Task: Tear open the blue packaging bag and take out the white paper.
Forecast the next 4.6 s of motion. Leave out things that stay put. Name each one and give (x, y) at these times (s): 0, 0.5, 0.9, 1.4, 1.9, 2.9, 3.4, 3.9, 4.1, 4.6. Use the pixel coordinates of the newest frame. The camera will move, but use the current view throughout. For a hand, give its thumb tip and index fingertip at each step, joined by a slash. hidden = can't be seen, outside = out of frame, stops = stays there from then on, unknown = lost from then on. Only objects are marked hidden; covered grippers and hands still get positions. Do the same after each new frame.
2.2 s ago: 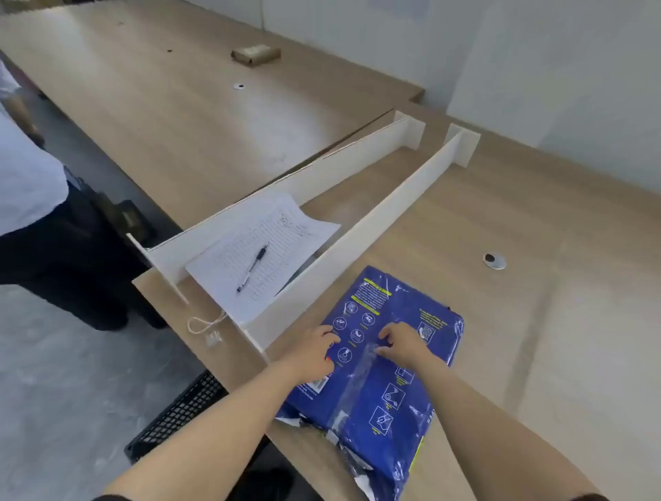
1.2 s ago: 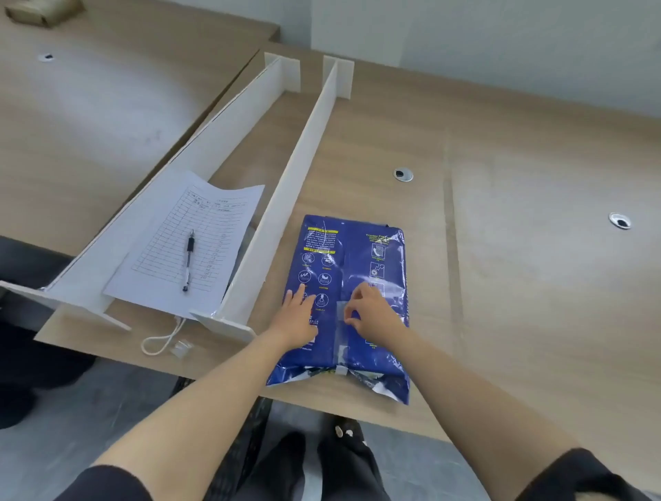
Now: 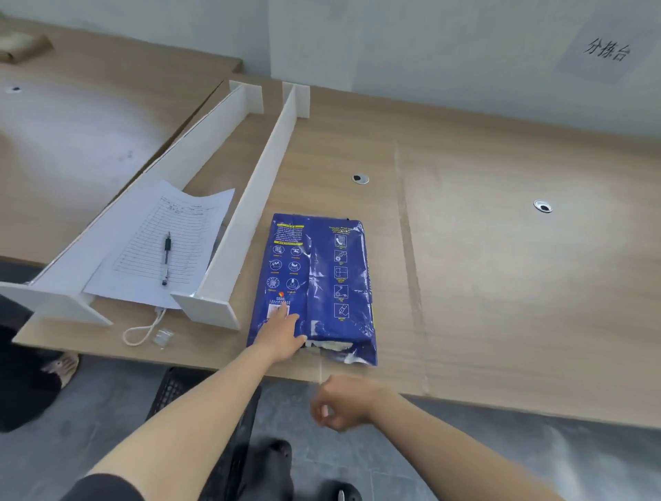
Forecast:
stack of white paper: hidden hidden hidden (289, 293) (289, 293) (322, 271) (322, 273) (313, 269) (306, 259) (283, 262)
left hand: (306, 333)/(297, 312) (300, 341)/(296, 317) (298, 340)/(296, 304) (282, 352)/(300, 307) (257, 319)/(262, 304) (286, 354)/(292, 324) (299, 328)/(306, 306) (301, 315)/(302, 312) (291, 275)/(298, 287) (277, 300)/(292, 332)
right hand: (331, 412)/(325, 416) (336, 383)/(340, 388) (317, 341)/(315, 308) (324, 312)/(326, 310) (372, 319)/(369, 309) (333, 333)/(325, 305) (333, 333)/(324, 307) (339, 321)/(325, 313) (344, 323)/(321, 305) (347, 307)/(319, 284)

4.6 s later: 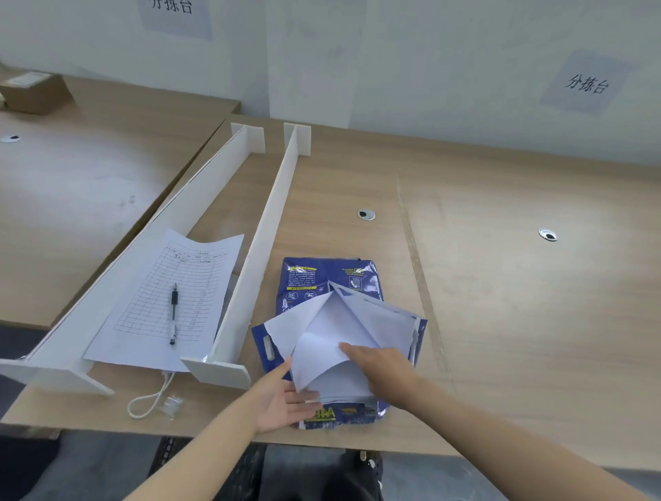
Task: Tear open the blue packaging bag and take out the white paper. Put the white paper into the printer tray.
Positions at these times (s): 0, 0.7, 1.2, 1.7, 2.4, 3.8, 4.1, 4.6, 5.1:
stack of white paper: (328, 344) (371, 335) (592, 258) outside outside outside outside outside outside
left hand: (297, 358)/(314, 391) (322, 333)/(328, 332) (470, 228)/(482, 223) outside outside outside outside outside outside
right hand: (374, 363)/(341, 337) (426, 332)/(383, 323) (497, 306)/(466, 322) outside outside outside outside outside outside

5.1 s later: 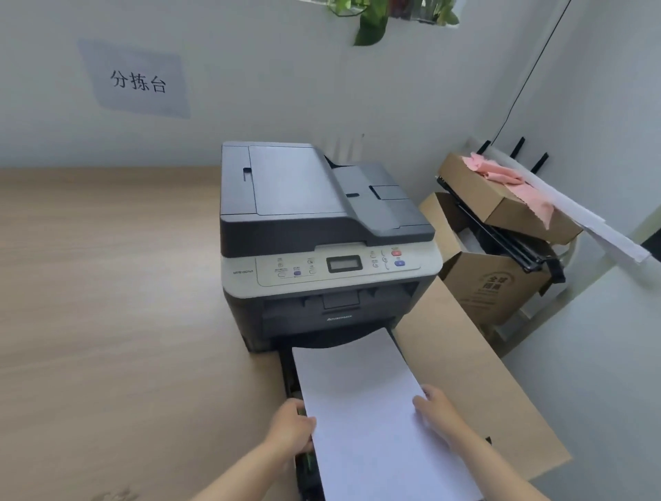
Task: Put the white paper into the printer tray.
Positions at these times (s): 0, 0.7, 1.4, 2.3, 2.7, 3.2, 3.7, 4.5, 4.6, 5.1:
stack of white paper: (374, 424) (380, 397) (363, 391) (358, 389) (363, 386) (364, 386) (364, 386) (364, 386) (364, 386) (356, 360)
black printer paper tray: (304, 455) (304, 455) (304, 455) (304, 455) (304, 455) (304, 455) (304, 455) (430, 392) (428, 392) (412, 370)
left hand: (310, 420)/(314, 411) (322, 403)/(321, 388) (301, 384)/(300, 370) (299, 396)/(299, 370) (309, 392)/(303, 402) (304, 419)/(293, 428) (308, 430)/(304, 442) outside/(371, 477) outside/(370, 476) (327, 434)/(332, 416)
right hand: (421, 403)/(418, 407) (414, 379)/(404, 378) (398, 370)/(387, 367) (393, 369)/(386, 346) (400, 377)/(418, 378) (407, 388)/(426, 399) (407, 391)/(427, 401) (409, 494)/(383, 465) (420, 498)/(381, 467) (398, 414)/(378, 398)

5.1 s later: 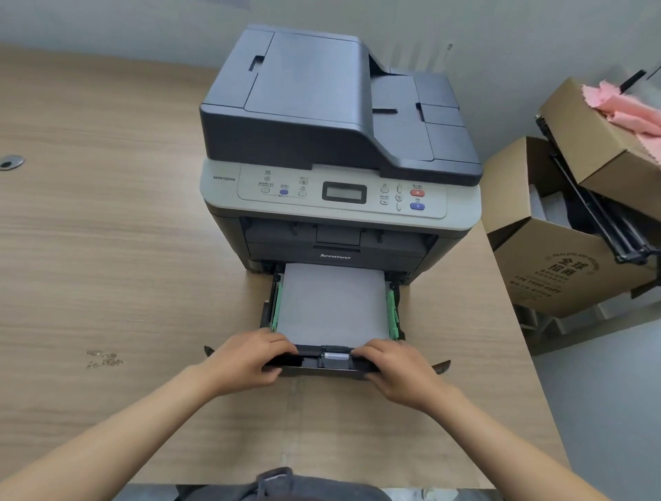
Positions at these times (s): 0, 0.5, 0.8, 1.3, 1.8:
stack of white paper: (334, 305) (334, 277) hidden hidden hidden
black printer paper tray: (333, 331) (333, 297) (330, 282) (330, 274) (329, 271)
left hand: (279, 366)/(297, 352) (266, 304)/(214, 247) (255, 278)/(219, 222) (255, 266)/(245, 257) (254, 265)/(245, 258)
right hand: (368, 373)/(353, 350) (394, 319)/(445, 274) (401, 296)/(425, 252) (401, 279)/(425, 259) (404, 280)/(419, 264)

